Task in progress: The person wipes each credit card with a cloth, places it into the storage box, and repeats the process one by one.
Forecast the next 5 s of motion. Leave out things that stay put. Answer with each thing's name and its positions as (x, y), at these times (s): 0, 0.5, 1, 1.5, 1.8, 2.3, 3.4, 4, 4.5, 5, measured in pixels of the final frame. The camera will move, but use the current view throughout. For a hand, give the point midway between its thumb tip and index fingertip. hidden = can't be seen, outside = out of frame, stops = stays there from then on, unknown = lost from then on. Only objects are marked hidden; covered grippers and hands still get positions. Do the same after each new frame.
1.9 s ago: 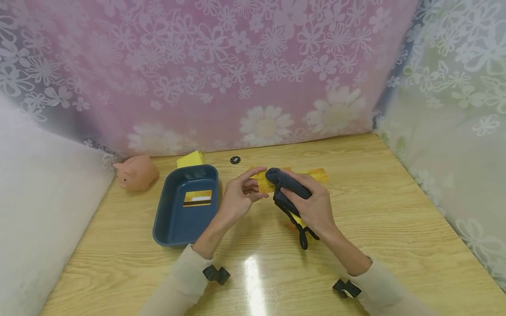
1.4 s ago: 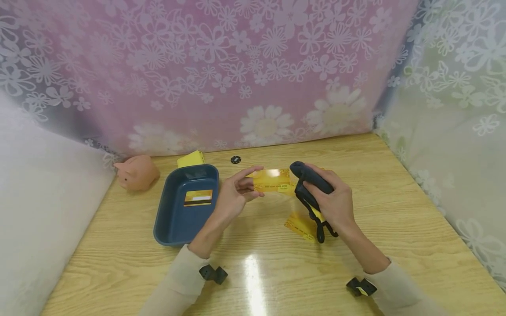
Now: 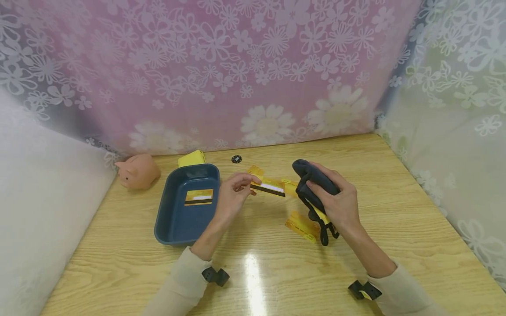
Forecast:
dark gray and yellow cloth: (315, 190) (309, 192) (286, 198) (283, 199) (297, 196) (319, 191) (277, 199) (291, 190) (313, 186) (309, 188)
yellow credit card: (268, 187) (271, 178) (264, 181) (268, 181) (270, 181) (267, 176) hidden (268, 178) stops
right hand: (314, 171) (309, 174) (285, 182) (280, 185) (294, 181) (317, 173) (275, 184) (290, 174) (312, 169) (308, 171)

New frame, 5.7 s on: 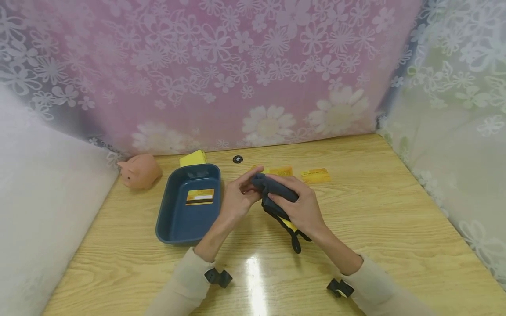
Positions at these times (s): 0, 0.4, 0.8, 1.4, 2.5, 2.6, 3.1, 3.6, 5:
dark gray and yellow cloth: (276, 200) (287, 199) (303, 195) (325, 189) (333, 191) (333, 191) (334, 190) (340, 192) (345, 194)
yellow credit card: (266, 179) (263, 182) (270, 181) (242, 178) (201, 192) stops
left hand: (269, 180) (268, 181) (266, 181) (236, 179) (195, 193) (195, 192) (203, 187) (257, 184) (302, 223)
right hand: (274, 186) (285, 184) (302, 180) (323, 172) (332, 172) (332, 173) (333, 172) (340, 173) (346, 175)

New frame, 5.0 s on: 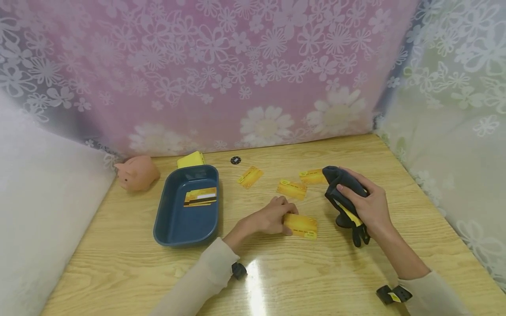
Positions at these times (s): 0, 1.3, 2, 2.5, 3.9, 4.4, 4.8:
dark gray and yellow cloth: (343, 194) (313, 196) (277, 202) (298, 198) (274, 200) (290, 196) (309, 191)
yellow credit card: (300, 226) (276, 183) (273, 183) (271, 183) hidden (268, 183) (274, 181)
left hand: (300, 224) (274, 186) (271, 182) stops
right hand: (344, 175) (313, 177) (275, 187) (296, 181) (272, 186) (288, 180) (308, 174)

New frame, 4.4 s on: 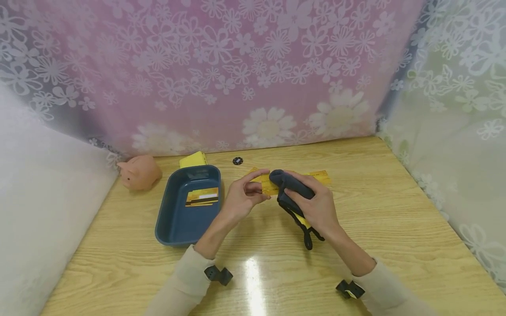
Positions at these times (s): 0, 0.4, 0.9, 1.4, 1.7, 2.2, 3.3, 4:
dark gray and yellow cloth: (292, 197) (311, 193) (314, 192) (282, 201) (281, 202) (304, 198) (313, 193) (312, 192)
right hand: (291, 182) (310, 176) (314, 174) (280, 186) (278, 186) (303, 182) (313, 174) (311, 173)

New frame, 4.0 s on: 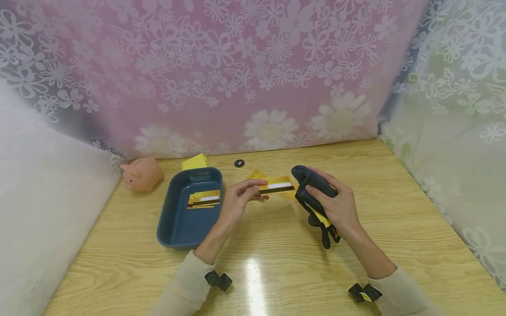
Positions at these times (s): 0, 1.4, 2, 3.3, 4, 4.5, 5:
dark gray and yellow cloth: (314, 195) (287, 205) (307, 200) (281, 207) (304, 201) (313, 196) (290, 203)
yellow credit card: (276, 185) hidden (274, 185) hidden (274, 186) (275, 184) (266, 187)
right hand: (313, 176) (283, 190) (306, 183) (279, 191) (303, 184) (311, 178) (288, 185)

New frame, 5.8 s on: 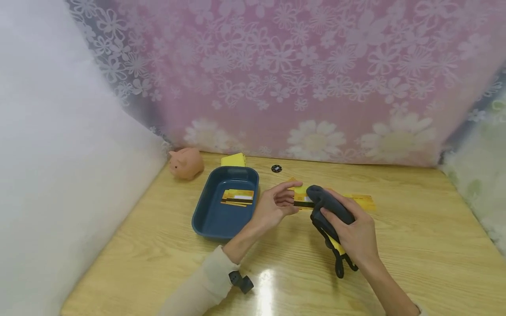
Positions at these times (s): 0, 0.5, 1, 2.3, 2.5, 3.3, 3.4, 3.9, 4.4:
dark gray and yellow cloth: (329, 218) (352, 214) (335, 217) (358, 216) (366, 216) (374, 219) stops
yellow credit card: (304, 197) (312, 195) (307, 195) (286, 187) (268, 182) (241, 196) (241, 196) (241, 198) (237, 197)
left hand: (306, 196) (305, 195) (304, 195) (279, 185) (260, 181) (232, 191) (232, 191) (236, 188) (278, 180)
right hand: (329, 199) (352, 196) (335, 199) (359, 197) (367, 197) (375, 199) stops

